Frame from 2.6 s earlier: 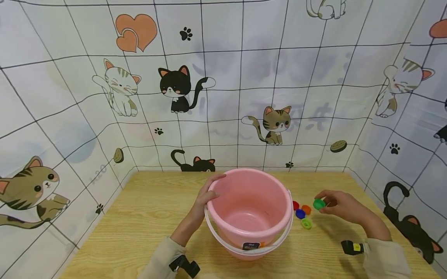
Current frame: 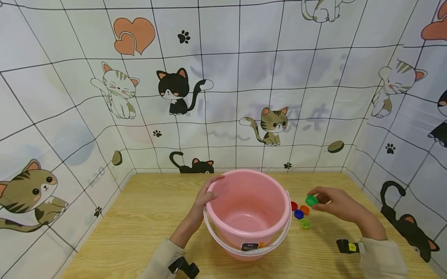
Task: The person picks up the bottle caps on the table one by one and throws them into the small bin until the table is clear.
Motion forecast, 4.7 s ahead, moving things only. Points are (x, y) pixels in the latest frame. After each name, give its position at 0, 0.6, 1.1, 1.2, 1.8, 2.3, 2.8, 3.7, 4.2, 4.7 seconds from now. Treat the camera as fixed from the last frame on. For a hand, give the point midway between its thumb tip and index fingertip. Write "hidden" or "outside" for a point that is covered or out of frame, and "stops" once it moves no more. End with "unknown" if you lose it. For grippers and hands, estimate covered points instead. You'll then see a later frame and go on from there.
dark green bottle cap: (312, 201) (310, 199) (304, 196) (303, 195) (296, 192) (292, 186) (291, 179) (278, 170) (271, 166) (266, 165)
right hand: (312, 203) (311, 201) (305, 197) (304, 197) (298, 194) (293, 188) (292, 182) (280, 172) (273, 168) (268, 167)

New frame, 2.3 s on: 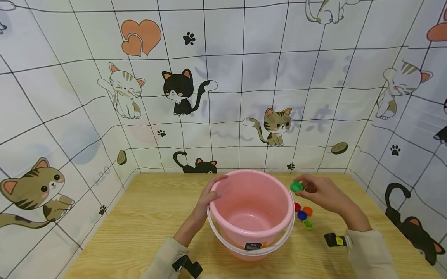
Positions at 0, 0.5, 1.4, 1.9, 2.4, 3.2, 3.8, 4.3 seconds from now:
dark green bottle cap: (296, 187) (295, 180) (282, 170) (275, 166) (270, 165) (260, 162) (251, 162) (245, 166)
right hand: (297, 189) (296, 182) (284, 173) (277, 168) (272, 167) (263, 164) (254, 165) (247, 168)

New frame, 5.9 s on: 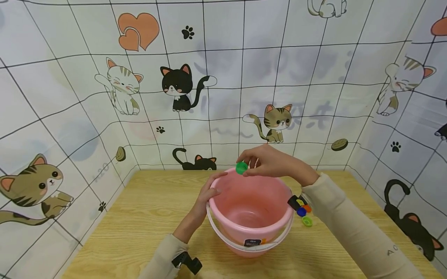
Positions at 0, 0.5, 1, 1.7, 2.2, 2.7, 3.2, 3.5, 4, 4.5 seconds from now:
dark green bottle cap: (242, 167) (243, 167) (243, 167) (243, 188) hidden hidden hidden hidden hidden hidden
right hand: (244, 171) (245, 171) (245, 170) (246, 170) (255, 168) (279, 168) (296, 180) (303, 185) (307, 191) (308, 198)

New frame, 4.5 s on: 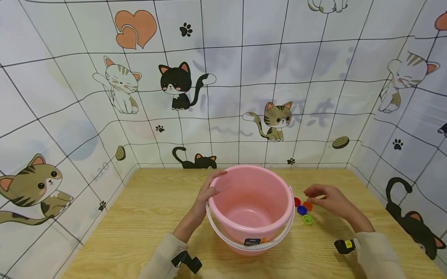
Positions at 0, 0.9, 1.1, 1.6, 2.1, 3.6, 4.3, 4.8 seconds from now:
right hand: (309, 197) (309, 201) (308, 202) (309, 205) (309, 207) (311, 206) stops

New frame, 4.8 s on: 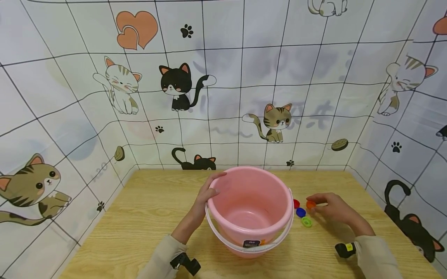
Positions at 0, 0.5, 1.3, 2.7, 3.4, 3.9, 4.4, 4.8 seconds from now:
orange bottle cap: (311, 204) (309, 203) (308, 202) (307, 199) (307, 198) stops
right hand: (311, 206) (309, 205) (308, 204) (308, 199) (307, 199) stops

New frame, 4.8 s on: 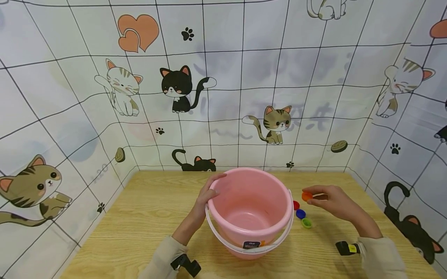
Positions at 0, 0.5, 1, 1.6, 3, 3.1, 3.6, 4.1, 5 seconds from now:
orange bottle cap: (307, 196) (306, 195) (306, 193) (305, 194) (303, 192) (303, 192) (301, 187) (297, 183) (282, 174)
right hand: (307, 196) (307, 195) (307, 195) (305, 193) (304, 194) (303, 193) (302, 190) (298, 186) (283, 176)

